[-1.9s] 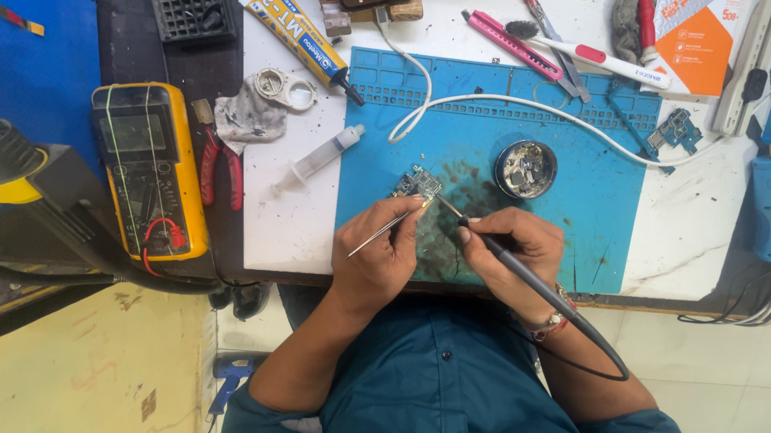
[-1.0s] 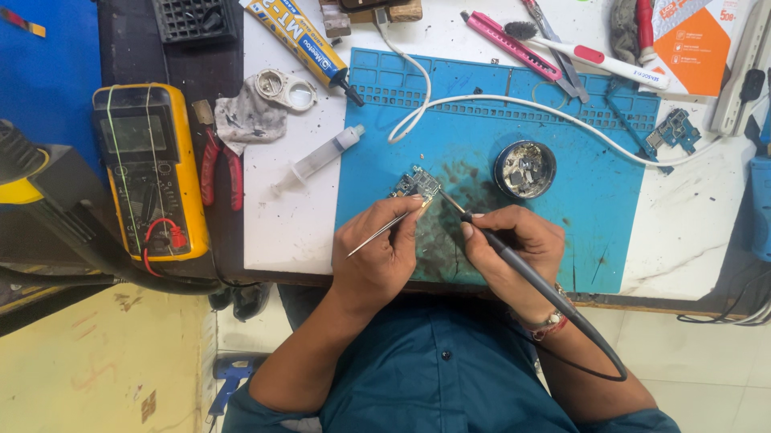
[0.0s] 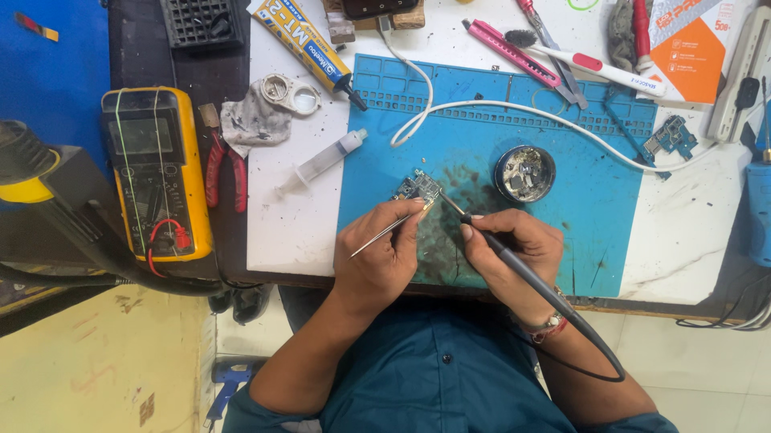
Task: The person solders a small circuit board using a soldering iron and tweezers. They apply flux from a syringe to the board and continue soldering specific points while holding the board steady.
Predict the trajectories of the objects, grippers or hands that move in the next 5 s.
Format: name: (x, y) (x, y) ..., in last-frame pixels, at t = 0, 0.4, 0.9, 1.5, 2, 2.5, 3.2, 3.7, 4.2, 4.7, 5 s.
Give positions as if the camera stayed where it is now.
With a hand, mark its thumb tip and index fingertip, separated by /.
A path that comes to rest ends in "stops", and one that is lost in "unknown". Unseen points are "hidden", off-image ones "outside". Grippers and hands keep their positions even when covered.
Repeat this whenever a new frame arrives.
soldering iron with dark grey handle: (512, 261) (511, 262) (510, 264) (510, 264) (521, 264) (538, 283) (525, 268) (520, 272) stops
metal tweezers: (389, 229) (390, 228) (389, 228) (389, 228) (382, 231) (372, 235) (357, 240) (373, 230) (380, 226) stops
left hand: (419, 213)/(415, 205) (419, 213)/(414, 204) (418, 213)/(414, 203) (420, 213)/(414, 204) (416, 214)/(412, 204) (419, 227)/(397, 225) (378, 225)/(381, 209) (413, 224)/(404, 217) (418, 218)/(409, 214) stops
right hand: (467, 227)/(475, 221) (467, 230)/(473, 224) (464, 232)/(469, 224) (464, 232)/(469, 224) (481, 232)/(489, 228) (489, 245)/(495, 243) (484, 240)/(491, 232) (475, 242)/(484, 236) stops

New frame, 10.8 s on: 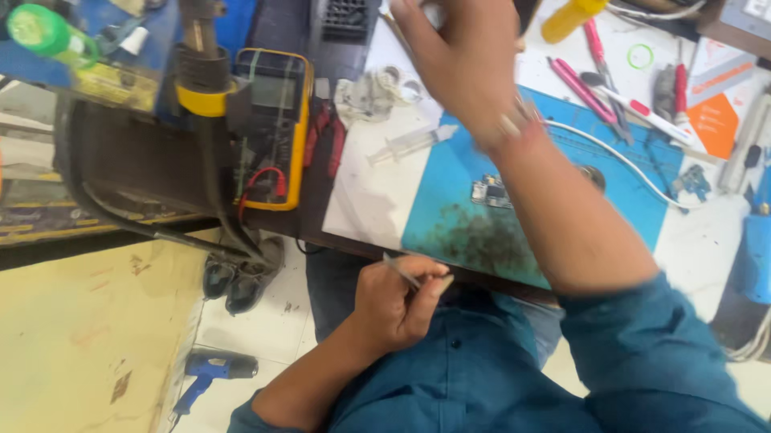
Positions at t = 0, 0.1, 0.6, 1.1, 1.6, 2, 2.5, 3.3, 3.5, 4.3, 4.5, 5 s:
metal tweezers: (406, 275) (431, 272) (610, 249) (620, 232) (561, 222) (542, 216) (539, 215) (539, 214) (539, 214) (539, 215) (540, 215) (550, 218)
clear plastic flux syringe: (412, 143) (412, 143) (412, 143) (412, 143) (452, 180) (449, 180) (447, 181) (445, 181) (445, 182) (442, 182) (442, 182) (433, 168)
left hand: (440, 275)/(438, 268) (451, 267)/(446, 263) (539, 218)/(533, 173) (558, 219)/(549, 161) (446, 188)/(457, 166) (445, 186)/(456, 166) (443, 186)/(455, 166) (443, 186)/(451, 167) (441, 185)/(450, 167) (438, 186)/(448, 169) (436, 188)/(448, 170) (430, 179)/(435, 154)
right hand: (401, 4)/(413, 6) (452, 129)/(465, 163) (602, 237)/(592, 242) (595, 217)/(608, 203) (541, 218)/(541, 203) (522, 213)/(524, 200) (518, 213)/(520, 200) (519, 211)/(520, 200) (518, 212)/(519, 201) (518, 213)/(519, 202) (519, 213)/(521, 201) (533, 216)/(535, 202)

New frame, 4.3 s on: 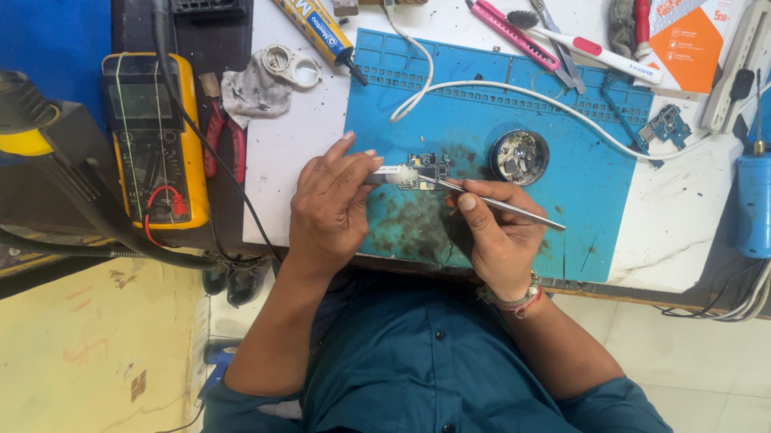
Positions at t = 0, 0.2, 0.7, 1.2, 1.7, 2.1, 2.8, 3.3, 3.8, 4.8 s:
metal tweezers: (492, 201) (493, 202) (506, 204) (492, 240) (486, 241) (486, 241) (484, 241) (486, 240) (484, 242) (480, 271)
clear plastic flux syringe: (375, 176) (374, 175) (363, 160) (340, 159) stops
left hand: (370, 180)/(375, 161) (369, 183)/(375, 162) (360, 173)/(359, 146) (420, 212)/(425, 175) (422, 209)/(426, 186) (422, 209)/(426, 186) (421, 210)/(425, 187) (421, 210)/(426, 187) (421, 210)/(425, 187) (426, 247)/(452, 222)
right hand: (466, 201)/(468, 187) (468, 201)/(471, 186) (486, 203)/(488, 186) (475, 229)/(480, 212) (468, 230)/(467, 214) (469, 229)/(468, 215) (467, 230)/(466, 216) (469, 229)/(469, 215) (467, 231)/(468, 217) (445, 260)/(460, 240)

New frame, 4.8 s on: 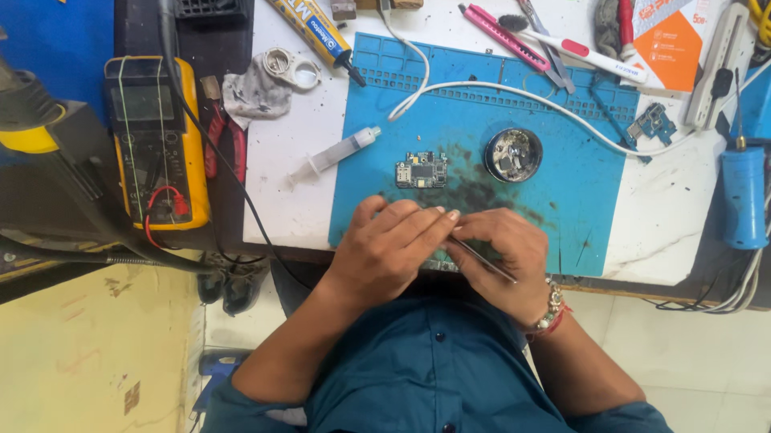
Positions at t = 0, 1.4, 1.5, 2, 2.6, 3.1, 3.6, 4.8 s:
soldering iron with dark grey handle: (166, 18) (380, 18) (430, 49) (512, 218) (511, 245) (505, 240) (507, 245) hidden
metal tweezers: (479, 257) (194, 302) (245, 268) (378, 188) (392, 197) (393, 199) (394, 198) hidden
left hand: (426, 237)/(451, 210) (255, 271)/(211, 269) (306, 244)/(277, 235) (417, 187)/(414, 175) (425, 190)/(419, 183) (426, 190)/(421, 183) (426, 191)/(421, 185) (395, 345)/(385, 346)
right hand: (445, 249)/(459, 228) outside (433, 55)/(442, 25) (496, 203)/(499, 195) (481, 225)/(490, 218) (475, 224)/(481, 217) (476, 225)/(482, 219) unknown

